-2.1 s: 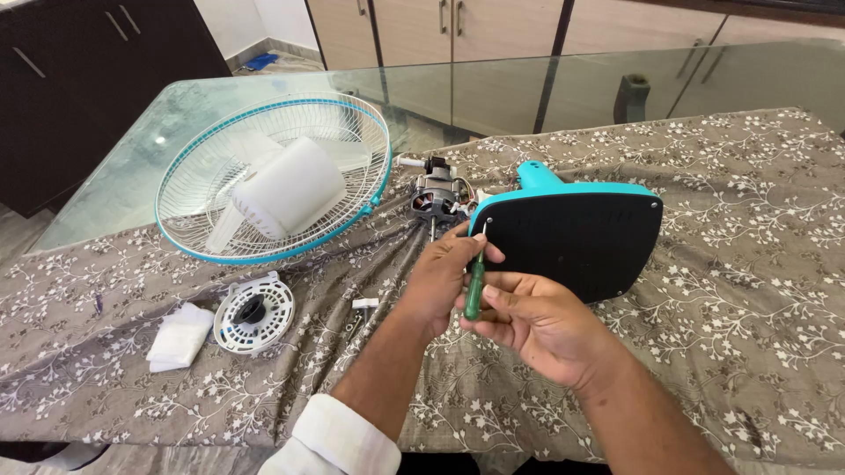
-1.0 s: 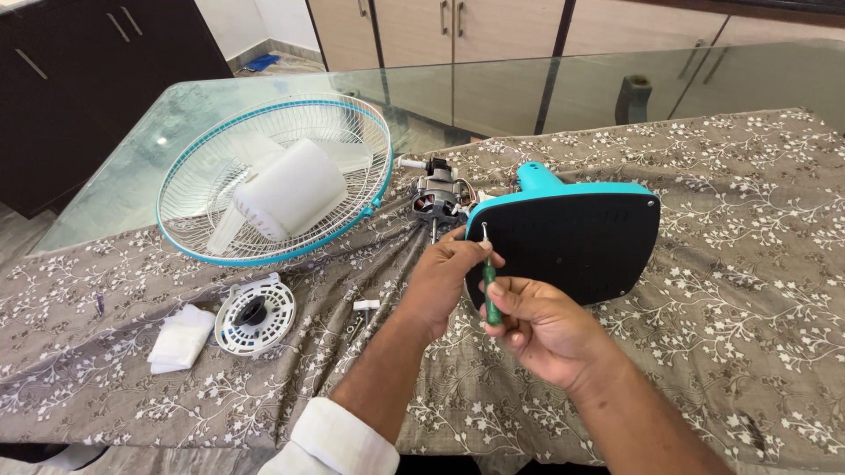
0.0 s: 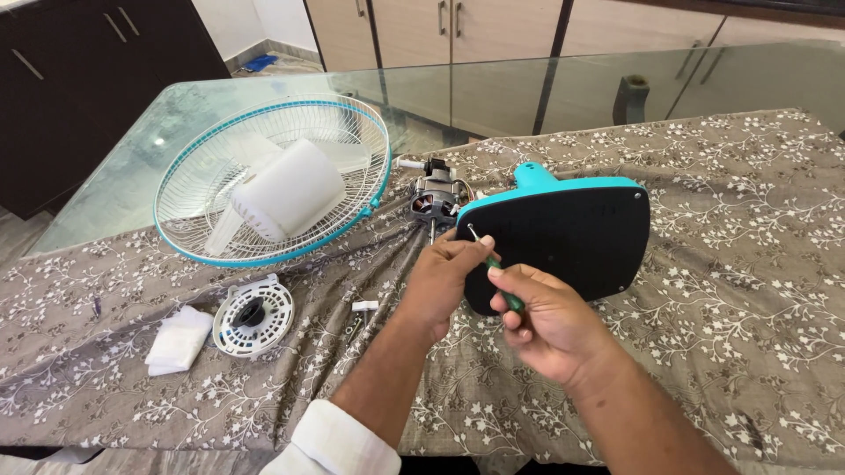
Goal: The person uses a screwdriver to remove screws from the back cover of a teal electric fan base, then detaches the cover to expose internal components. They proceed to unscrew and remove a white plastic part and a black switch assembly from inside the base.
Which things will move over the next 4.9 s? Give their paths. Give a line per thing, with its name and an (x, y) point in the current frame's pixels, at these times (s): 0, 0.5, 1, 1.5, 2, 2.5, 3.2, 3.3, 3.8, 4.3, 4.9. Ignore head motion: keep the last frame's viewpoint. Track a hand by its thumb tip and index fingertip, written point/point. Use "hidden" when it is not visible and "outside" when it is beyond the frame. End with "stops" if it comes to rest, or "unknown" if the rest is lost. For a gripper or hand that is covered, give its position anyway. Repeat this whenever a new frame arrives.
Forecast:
green-handled screwdriver: (498, 273) (485, 278) (484, 281) (501, 282) (566, 242) (549, 248) (545, 248) (544, 249) (541, 251) (535, 249) (530, 250)
small silver screw: (470, 227) (468, 226) (479, 227) (493, 222) hidden hidden hidden hidden hidden hidden hidden
left hand: (486, 242)/(494, 264) (479, 238)/(481, 262) (480, 238)/(491, 255) (480, 234)/(495, 253) (491, 232)/(496, 215) (496, 224)/(483, 220) (491, 224)/(493, 216) (492, 223)/(492, 218) (501, 217)/(483, 218) (502, 210)/(482, 217) (497, 204)/(476, 212)
right hand: (501, 272)/(509, 282) (505, 280)/(472, 285) (503, 272)/(472, 286) (505, 295)/(501, 294) (560, 242)/(570, 210) (538, 249)/(537, 220) (541, 251)/(538, 220) (540, 252)/(538, 220) (539, 255)/(535, 222) stops

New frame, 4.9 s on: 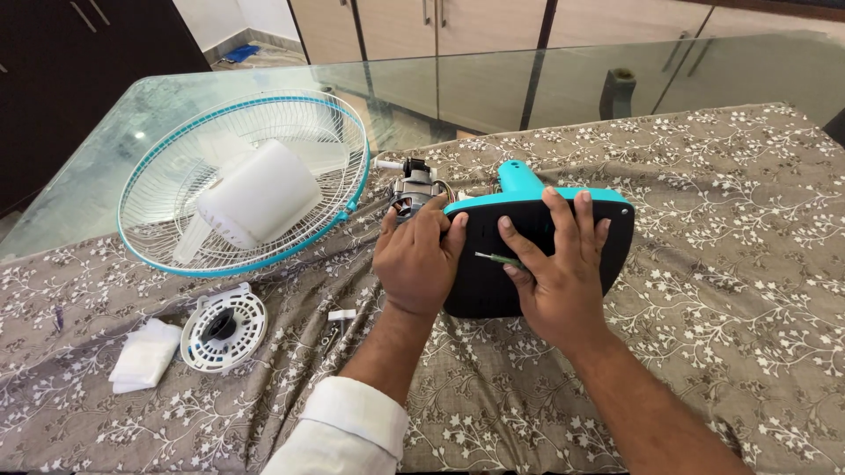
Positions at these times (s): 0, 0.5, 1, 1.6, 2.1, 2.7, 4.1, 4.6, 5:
green-handled screwdriver: (500, 260) (499, 259) (499, 260) (496, 260) (543, 306) (630, 295) (540, 312) (554, 312) (563, 306)
teal fan base with black cover: (536, 252) (534, 251) (534, 251) (532, 251) (532, 248) (530, 252) (468, 203) (483, 211) (489, 211)
left hand: (463, 212)/(443, 221) (451, 216)/(449, 240) (451, 252)/(449, 258) (304, 348)/(309, 336) (305, 344)/(306, 328) (470, 332)/(448, 286) (469, 282)/(447, 246) (486, 285)/(487, 270) (483, 285)/(448, 245)
right hand: (503, 263)/(499, 228) (503, 262)/(496, 226) (505, 263)/(499, 225) (499, 265)/(496, 228) (531, 306)/(527, 290) (610, 296)/(598, 304) (525, 318)/(522, 292) (537, 314)/(529, 301) (550, 308)/(547, 312)

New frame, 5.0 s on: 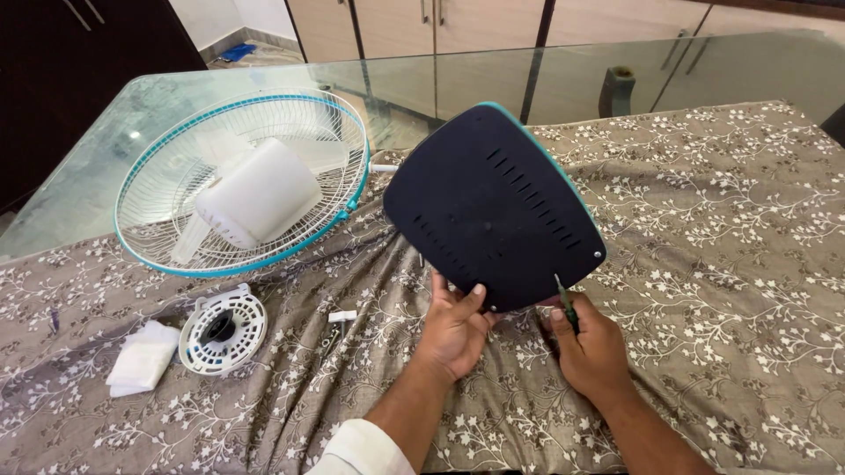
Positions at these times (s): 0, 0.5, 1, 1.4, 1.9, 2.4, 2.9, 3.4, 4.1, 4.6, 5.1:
green-handled screwdriver: (568, 306) (583, 298) (512, 325) (497, 364) (502, 354) (517, 348) (536, 343) (547, 342) (533, 326) (540, 321) (560, 329)
teal fan base with black cover: (492, 211) (502, 216) (501, 214) (493, 210) (464, 206) (520, 213) (550, 210) (568, 211) stops
small silver screw: (492, 307) (492, 307) (492, 307) (492, 307) (492, 298) (505, 303) (509, 295) stops
left hand: (487, 286)/(450, 245) (480, 283)/(484, 269) (478, 279)/(478, 262) (473, 276)/(480, 275) (482, 281)/(488, 285) (490, 275)/(481, 281) (507, 274)/(472, 242) (506, 298)/(500, 252) (503, 301)/(494, 239) (504, 302)/(494, 239) (492, 301)/(494, 239)
right hand: (554, 309)/(551, 313) (559, 302)/(553, 313) (514, 348)/(499, 349) (498, 342)/(477, 353) (510, 328)/(488, 335) (510, 320)/(505, 332) (532, 311)/(507, 330) (536, 322)/(524, 325) (523, 332)/(527, 334) (540, 328)/(534, 309) (534, 338)/(548, 317)

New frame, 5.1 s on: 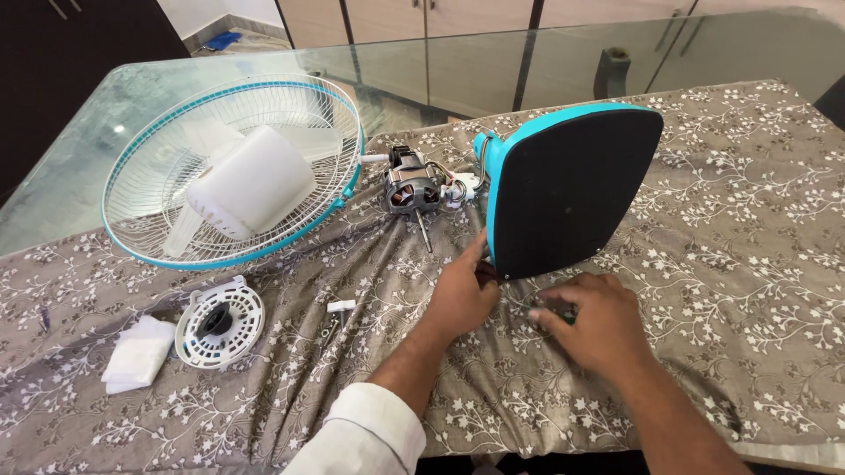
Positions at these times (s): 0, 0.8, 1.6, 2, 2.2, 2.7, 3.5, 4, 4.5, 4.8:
green-handled screwdriver: (560, 310) (561, 312) (562, 313) (562, 312) (562, 313) (548, 318) (558, 321) (557, 315) (643, 261) (617, 258)
small silver screw: (507, 277) (506, 278) (505, 275) (507, 279) (506, 285) (489, 297) hidden hidden hidden hidden
left hand: (491, 283)/(493, 221) (487, 272)/(496, 227) (490, 272)/(493, 227) (492, 275)/(491, 226) (490, 277)/(482, 224) (488, 294)/(493, 300) (308, 347)/(306, 341) (318, 346)/(299, 324) (459, 332)/(447, 306) (502, 319)/(495, 279)
right hand: (534, 319)/(547, 299) (509, 284)/(514, 277) (508, 279)/(515, 277) (511, 286)/(517, 280) (507, 289)/(519, 280) (494, 304)/(510, 287) (507, 286)/(515, 290) (532, 321)/(555, 296) (644, 258)/(630, 257) (611, 258)/(607, 262)

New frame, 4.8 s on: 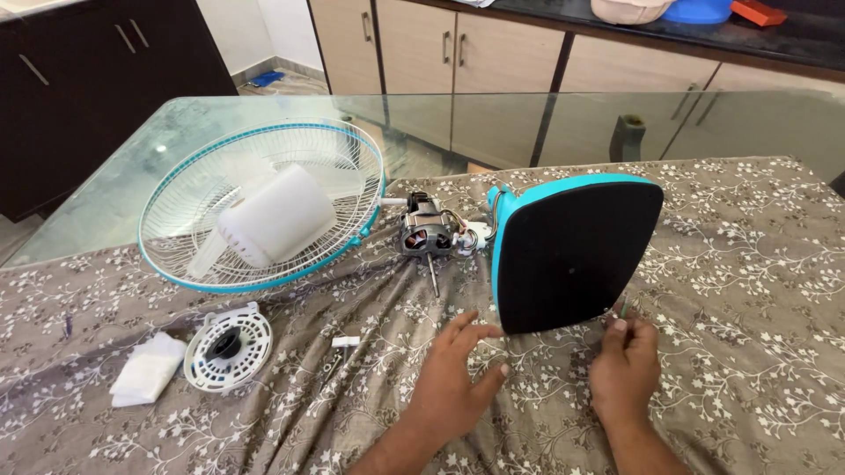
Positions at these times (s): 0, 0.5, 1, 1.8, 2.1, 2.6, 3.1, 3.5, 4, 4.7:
green-handled screwdriver: (623, 322) (606, 320) (556, 333) (576, 323) (575, 320) (565, 319) (526, 380) (529, 379) (538, 364) (525, 358)
teal fan base with black cover: (574, 255) (565, 254) (597, 266) (601, 272) (591, 272) (590, 273) stops
small silver screw: (606, 310) (606, 310) (606, 310) (606, 310) (606, 310) (606, 310) (508, 330) stops
left hand: (502, 373)/(499, 332) (503, 356)/(504, 322) (510, 304)/(507, 264) (520, 318)/(504, 288) (506, 326)/(489, 273) (505, 334)/(498, 286) (503, 333)/(490, 291) (500, 338)/(487, 286) (501, 334)/(495, 296) (501, 334)/(492, 301)
right hand: (617, 321)/(613, 325) (604, 324)/(603, 329) (553, 336)/(554, 336) (575, 328)/(574, 335) (573, 326)/(571, 333) (557, 338)/(565, 323) (520, 380)/(519, 381) (522, 380)/(522, 379) (532, 363)/(534, 359) (522, 366)/(533, 377)

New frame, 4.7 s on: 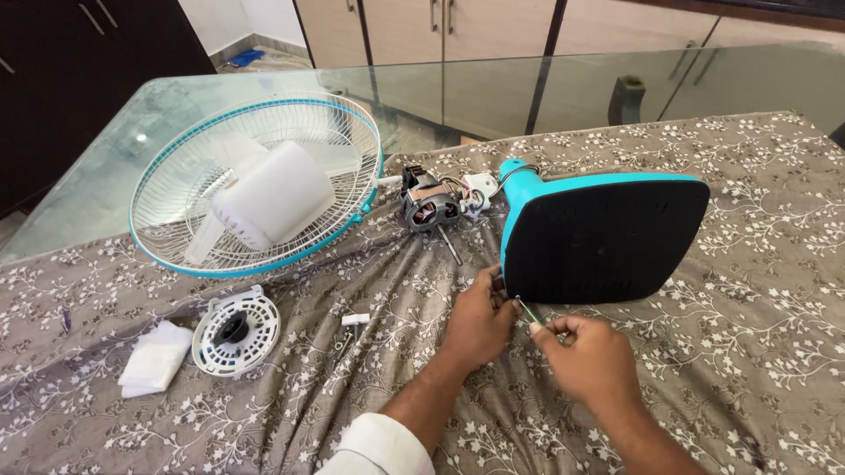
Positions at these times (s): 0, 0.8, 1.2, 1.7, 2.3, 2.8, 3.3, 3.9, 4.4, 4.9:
green-handled screwdriver: (539, 325) (545, 330) (545, 325) (548, 328) (548, 326) (545, 328) (548, 334) (537, 354) (537, 352) (544, 332)
right hand: (536, 333)/(548, 343) (541, 334)/(553, 320) (543, 325)/(530, 333) (540, 325)/(547, 315) (547, 335)/(545, 321) (549, 325)/(544, 344) (541, 334)/(544, 322) (540, 337)/(527, 341) (543, 340)/(525, 340) (538, 333)/(541, 334)

